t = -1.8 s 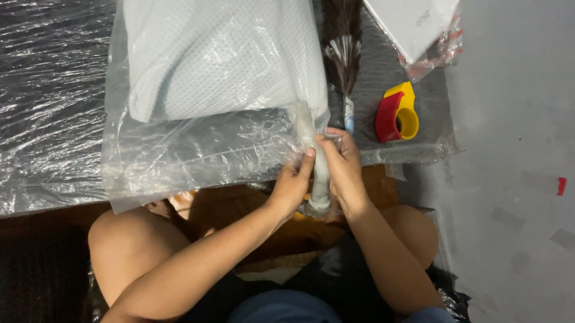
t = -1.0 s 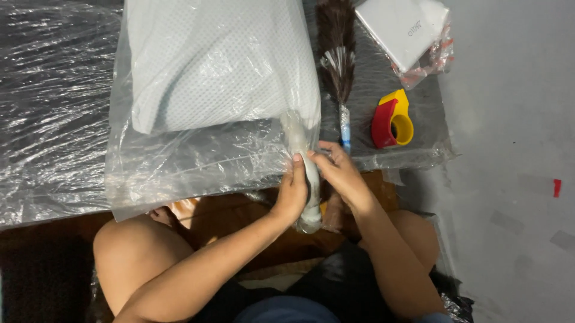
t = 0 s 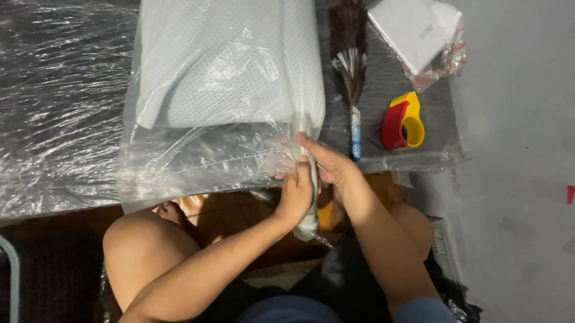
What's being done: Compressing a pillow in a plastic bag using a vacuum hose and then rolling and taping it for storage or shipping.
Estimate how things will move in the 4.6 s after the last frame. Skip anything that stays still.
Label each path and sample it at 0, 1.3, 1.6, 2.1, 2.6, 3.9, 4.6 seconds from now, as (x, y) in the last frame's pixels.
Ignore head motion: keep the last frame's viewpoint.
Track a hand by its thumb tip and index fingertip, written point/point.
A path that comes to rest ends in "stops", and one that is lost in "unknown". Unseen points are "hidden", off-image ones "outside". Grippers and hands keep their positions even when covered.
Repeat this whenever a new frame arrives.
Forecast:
white pillow in clear plastic bag: (229, 76) (222, 79) (220, 77) (221, 75) (225, 72) (222, 67) (224, 79)
left hand: (304, 156)/(322, 192) (292, 155)/(315, 191) (289, 158)/(313, 194) (281, 155)/(305, 176) (281, 159)/(305, 174) (231, 130)/(230, 150) (248, 143)/(235, 159)
right hand: (302, 137)/(291, 142) (307, 117)/(284, 134) (296, 138)/(278, 160) (278, 148)/(282, 148) (274, 150)/(281, 139) (276, 144)/(280, 136) (282, 158)/(287, 148)

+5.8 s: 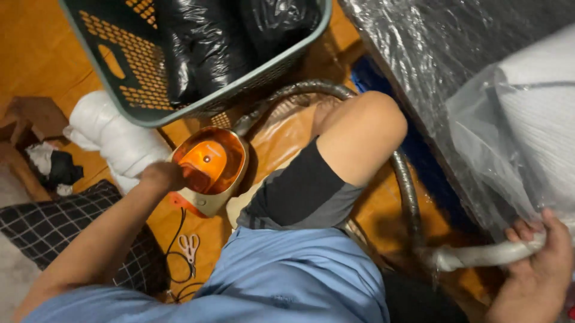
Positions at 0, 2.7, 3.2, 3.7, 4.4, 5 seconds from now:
white pillow in clear plastic bag: (532, 126) outside outside outside outside outside
vacuum hose with white nozzle: (494, 254) (492, 264) (491, 257) (490, 257) (486, 259) (481, 260)
left hand: (183, 178)/(173, 179) (265, 113)/(244, 112) outside/(520, 63) outside outside outside
right hand: (550, 215)/(548, 217) (522, 228)/(517, 225) (520, 221)/(515, 224) (506, 225)/(499, 223) (497, 230)/(490, 226) (496, 228)/(486, 224)

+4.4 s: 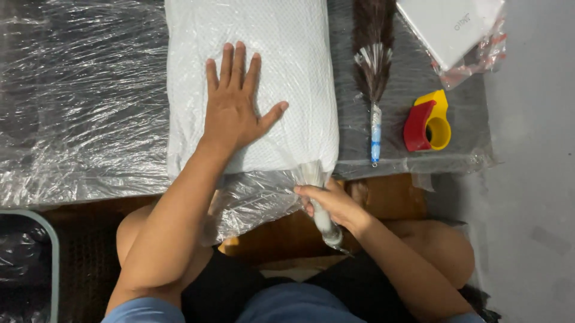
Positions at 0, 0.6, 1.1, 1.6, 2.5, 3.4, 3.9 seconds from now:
white pillow in clear plastic bag: (253, 90) (252, 82) (250, 75) stops
left hand: (285, 103)/(253, 55) (284, 105)/(254, 59) (286, 108)/(257, 66) (284, 109)/(254, 67) (285, 111)/(255, 71) (284, 112)/(255, 74) (254, 98)/(227, 64)

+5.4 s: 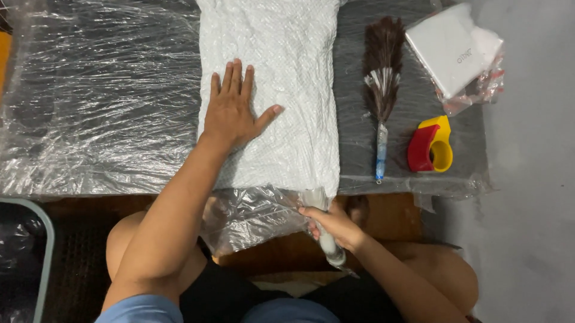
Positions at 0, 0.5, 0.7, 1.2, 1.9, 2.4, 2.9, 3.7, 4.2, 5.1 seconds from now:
left hand: (281, 107)/(250, 71) (285, 98)/(252, 74) (288, 97)/(255, 63) (326, 83)/(306, 46) (325, 80)/(306, 46) (325, 78)/(306, 47) (324, 79)/(305, 48) (322, 79)/(304, 49) (322, 77)/(302, 52) (268, 141)/(244, 106)

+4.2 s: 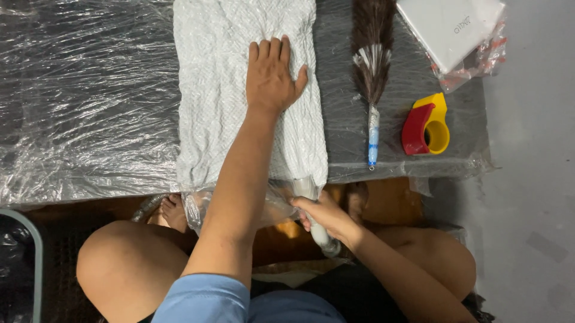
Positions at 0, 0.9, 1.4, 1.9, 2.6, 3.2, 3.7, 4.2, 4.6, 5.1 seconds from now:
left hand: (304, 64)/(280, 36) (248, 138)/(220, 101) (227, 121)/(179, 98) (212, 109)/(181, 99) (229, 111)/(186, 101) (223, 111)/(187, 100) stops

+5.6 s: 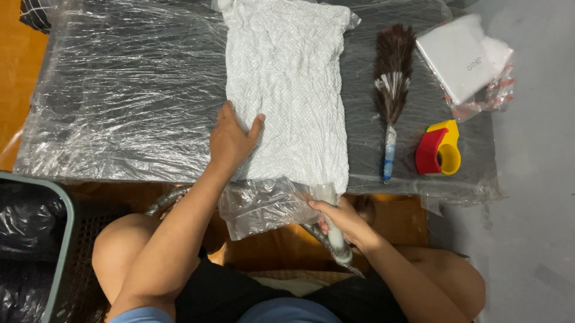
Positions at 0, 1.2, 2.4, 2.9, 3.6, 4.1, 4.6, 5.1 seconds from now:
white pillow in clear plastic bag: (285, 96) (285, 96) (300, 91) (284, 92) (294, 104) (295, 120) (288, 113) (292, 108)
left hand: (261, 117)/(229, 105) (261, 117)/(229, 106) (305, 4)/outside unknown

